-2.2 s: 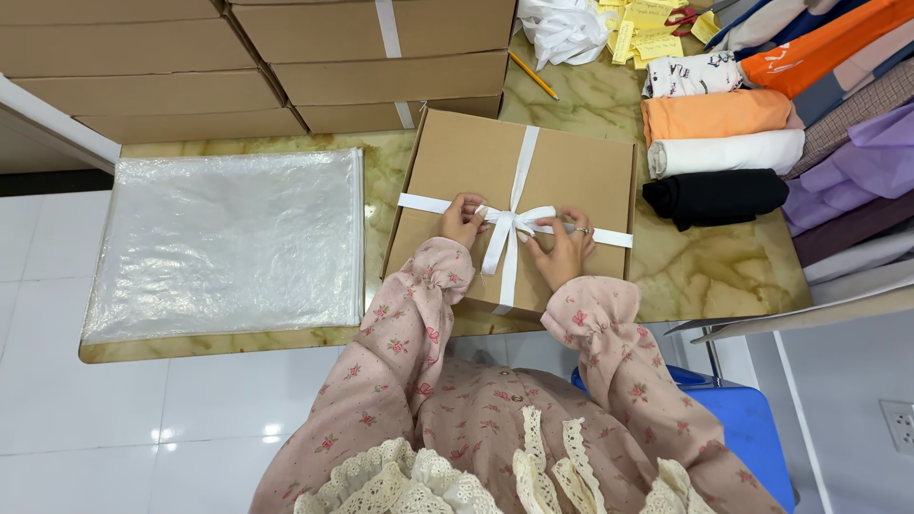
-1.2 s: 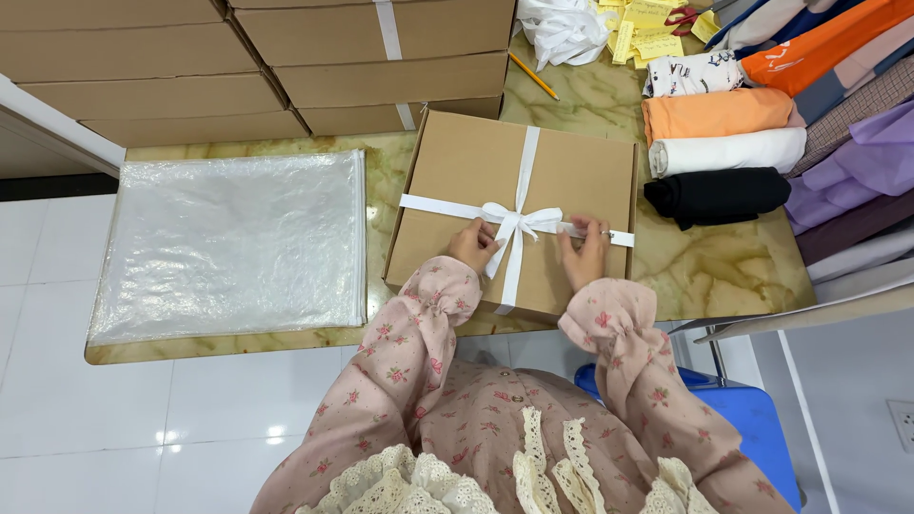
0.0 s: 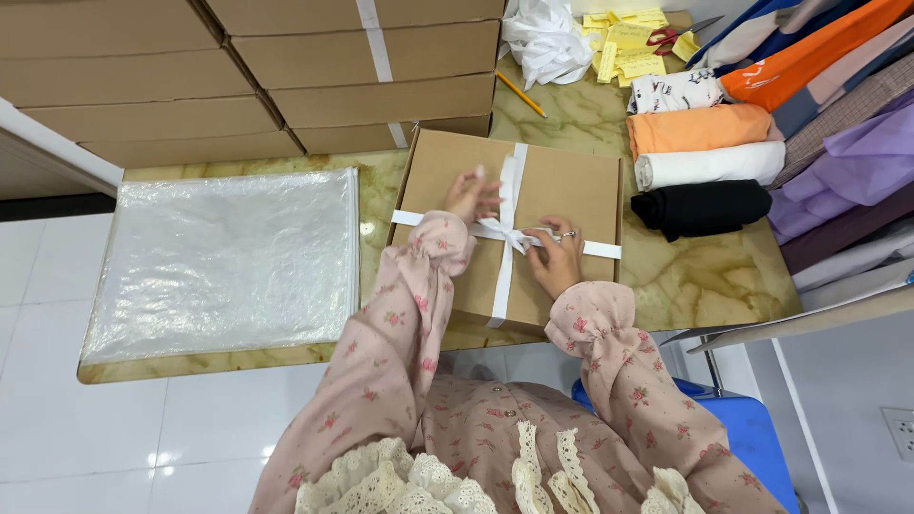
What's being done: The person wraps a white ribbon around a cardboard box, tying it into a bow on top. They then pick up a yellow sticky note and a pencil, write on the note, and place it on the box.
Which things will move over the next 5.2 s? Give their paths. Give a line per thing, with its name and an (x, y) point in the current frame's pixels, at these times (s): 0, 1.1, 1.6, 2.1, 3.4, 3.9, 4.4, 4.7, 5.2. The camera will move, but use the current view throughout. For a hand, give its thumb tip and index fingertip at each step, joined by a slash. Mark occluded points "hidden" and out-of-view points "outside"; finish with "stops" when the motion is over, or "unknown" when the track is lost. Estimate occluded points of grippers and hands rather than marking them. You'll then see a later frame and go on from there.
yellow pencil: (520, 93) (520, 93) (520, 93) (520, 93) (515, 88) (631, 60) (630, 21) outside (654, 75)
yellow sticky note: (641, 67) (641, 67) (641, 67) (641, 67) (641, 67) (641, 67) (641, 67) (640, 60) (584, 88)
left hand: (486, 167)/(482, 171) (482, 213)/(475, 236) (479, 222)/(479, 219) (457, 209)/(455, 209) (507, 126)/(511, 130) (543, 109)/(549, 113) (539, 123)/(543, 127) (538, 119)/(543, 124) (578, 128)/(559, 101)
right hand: (527, 247)/(525, 233) (554, 230)/(562, 235) (548, 228)/(554, 227) (584, 211)/(585, 212) (524, 120)/(533, 113) (602, 87)/(600, 97) (626, 50)/(617, 56) (667, 14)/(657, 16) (636, 91)/(614, 96)

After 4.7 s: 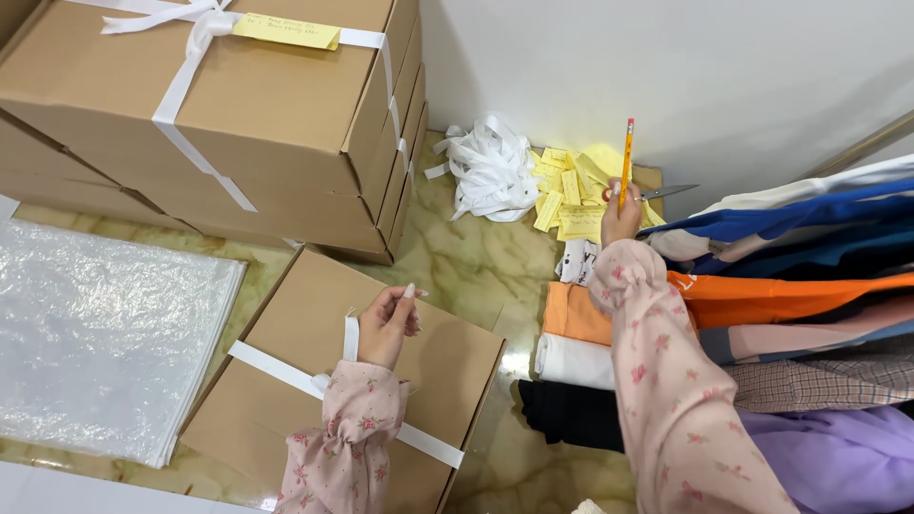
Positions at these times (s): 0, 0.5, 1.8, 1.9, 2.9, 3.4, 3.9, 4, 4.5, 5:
yellow pencil: (626, 166) (517, 305) (355, 338) (344, 340) (332, 343) (347, 342) (367, 335) (365, 335) (361, 328) (371, 333)
yellow sticky note: (581, 223) (461, 276) (340, 342) (325, 352) (315, 353) (321, 350) (337, 339) stops
left hand: (411, 290)/(420, 294) (438, 324)/(430, 284) (319, 332)/(326, 328) (308, 331)/(316, 333) (300, 370)/(297, 337) (299, 357)/(293, 330) (295, 352)/(280, 310) (290, 347)/(304, 340) (305, 346)/(314, 340) (307, 365)/(306, 358)
right hand: (618, 185)/(609, 181) (506, 306)/(488, 298) (339, 356)/(340, 344) (327, 355)/(329, 342) (311, 368)/(322, 345) (315, 365)/(328, 353) (334, 358)/(352, 343) (327, 356)/(345, 341) stops

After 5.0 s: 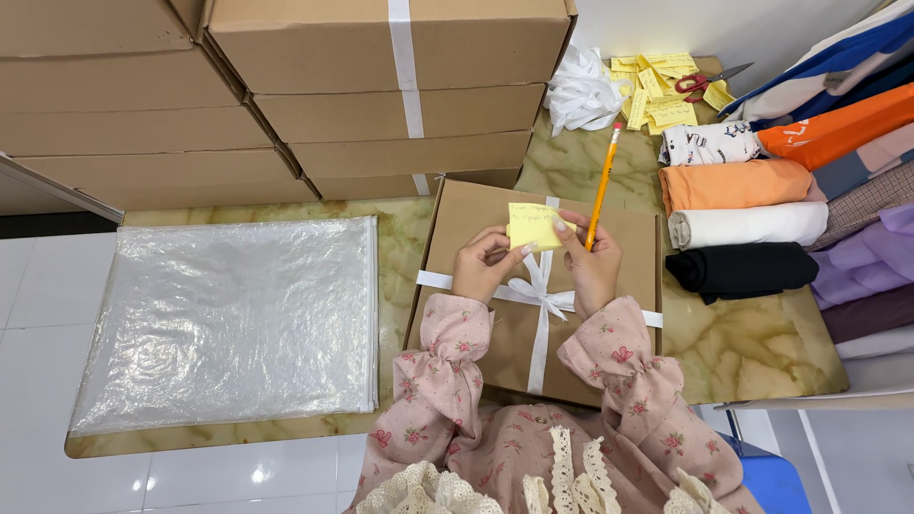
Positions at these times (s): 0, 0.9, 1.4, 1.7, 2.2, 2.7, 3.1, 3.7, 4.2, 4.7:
yellow pencil: (603, 190) (553, 205) (559, 202) (569, 195) (578, 197) (591, 202) (573, 205) (555, 223) (577, 225) (584, 235)
yellow sticky note: (537, 226) (511, 227) (520, 225) (518, 219) (518, 219) (519, 225) (512, 225) (517, 225) (530, 221) (536, 219)
left hand: (527, 249)/(518, 248) (494, 231)/(493, 245) (504, 232)/(501, 241) (505, 229)/(500, 236) (507, 236)/(497, 242) (506, 237)/(461, 222) (513, 238)/(465, 217) (497, 234)/(455, 229) (521, 242)/(488, 228) (511, 239)/(493, 223)
right hand: (554, 224)/(561, 216) (533, 237)/(537, 235) (538, 236)/(544, 247) (535, 233)/(548, 242) (536, 234)/(550, 243) (536, 237)/(562, 235) (529, 240)/(541, 238) (510, 247)/(517, 251) (539, 241)/(539, 254) (563, 233)/(552, 246)

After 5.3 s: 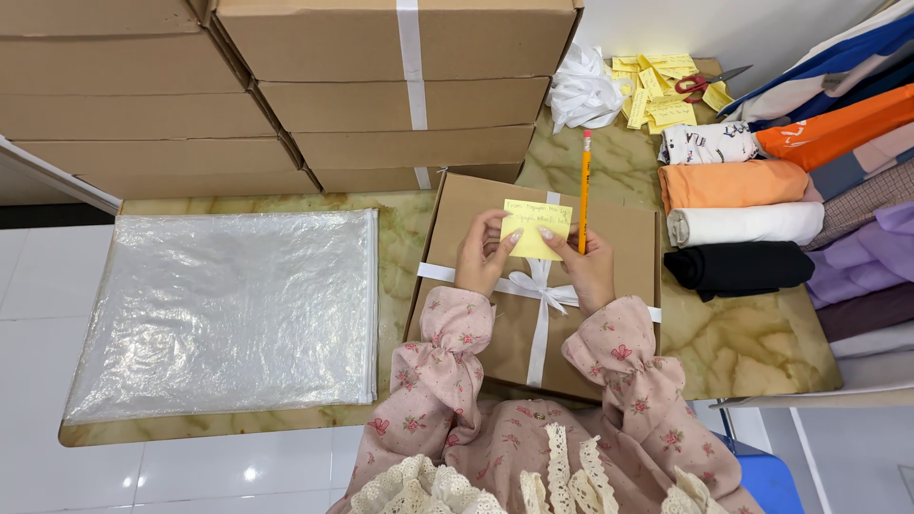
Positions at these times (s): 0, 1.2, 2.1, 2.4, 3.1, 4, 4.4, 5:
yellow sticky note: (536, 228) (523, 251) (523, 252) (524, 246) (529, 243) (527, 244) (536, 248) (526, 252)
left hand: (515, 233)/(504, 214) (528, 251)/(522, 235) (524, 247)/(518, 233) (518, 242)/(515, 223) (502, 232)/(500, 225) (495, 226)/(501, 225) (520, 234)/(517, 234) (501, 232)/(508, 247)

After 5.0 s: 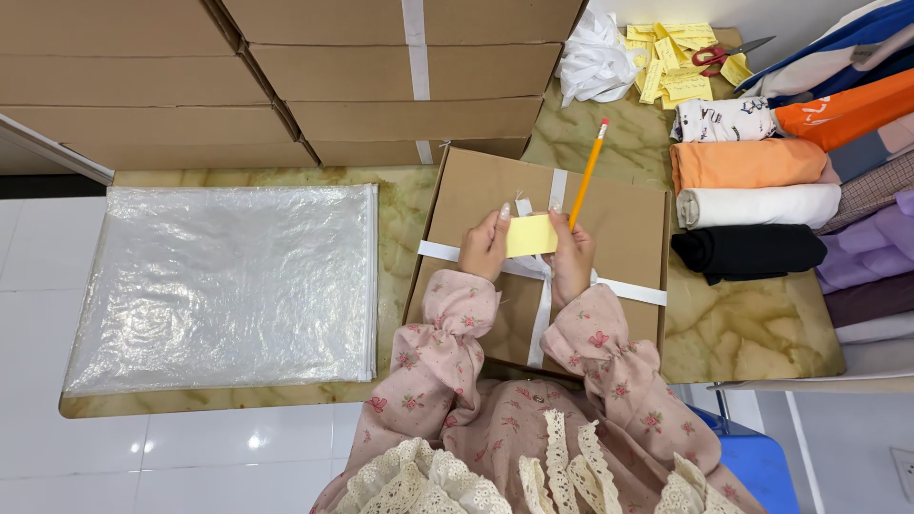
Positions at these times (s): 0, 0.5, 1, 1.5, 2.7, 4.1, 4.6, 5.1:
yellow pencil: (587, 177) (520, 157) (534, 196) (544, 192) (536, 191) (530, 197) stops
yellow sticky note: (531, 234) (495, 206) (490, 215) (482, 210) stops
left hand: (505, 213)/(513, 229) (470, 213)/(461, 207) (481, 221)/(471, 216) (480, 242)/(486, 223) (473, 247)/(483, 230) stops
right hand: (552, 208)/(540, 219) (512, 186)/(512, 203) (489, 178)/(488, 177) (489, 185)/(498, 196) (473, 185)/(491, 196) (478, 195)/(487, 206) stops

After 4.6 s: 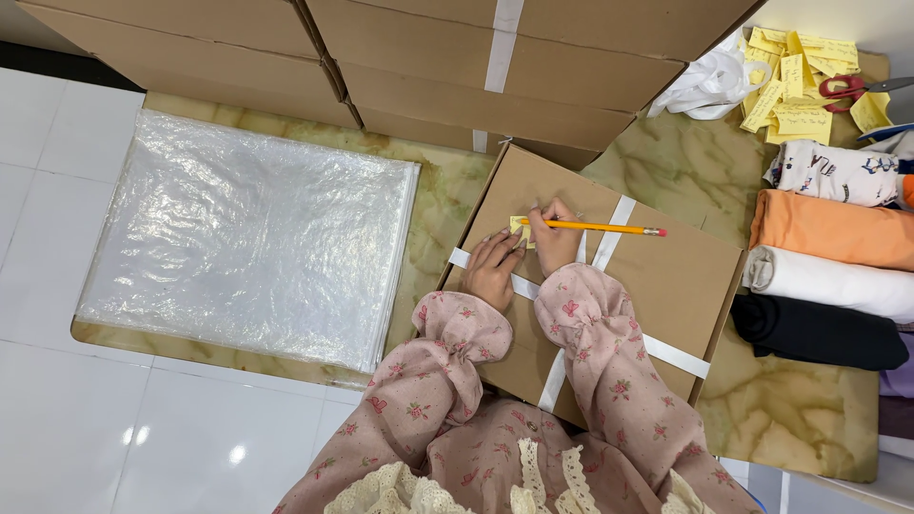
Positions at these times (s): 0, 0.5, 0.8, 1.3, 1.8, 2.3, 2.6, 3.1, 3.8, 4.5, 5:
yellow pencil: (593, 226) (591, 228) (589, 229) (592, 231) (603, 229) (600, 231) (608, 230) (608, 233) (618, 231) stops
right hand: (536, 209)/(541, 224) (536, 209)/(542, 224) (537, 210)/(543, 225) (542, 211)/(546, 226) (548, 210)/(552, 225) (546, 211)/(551, 224) (556, 208)/(560, 224) (550, 209)/(556, 224) (561, 212)/(567, 225) stops

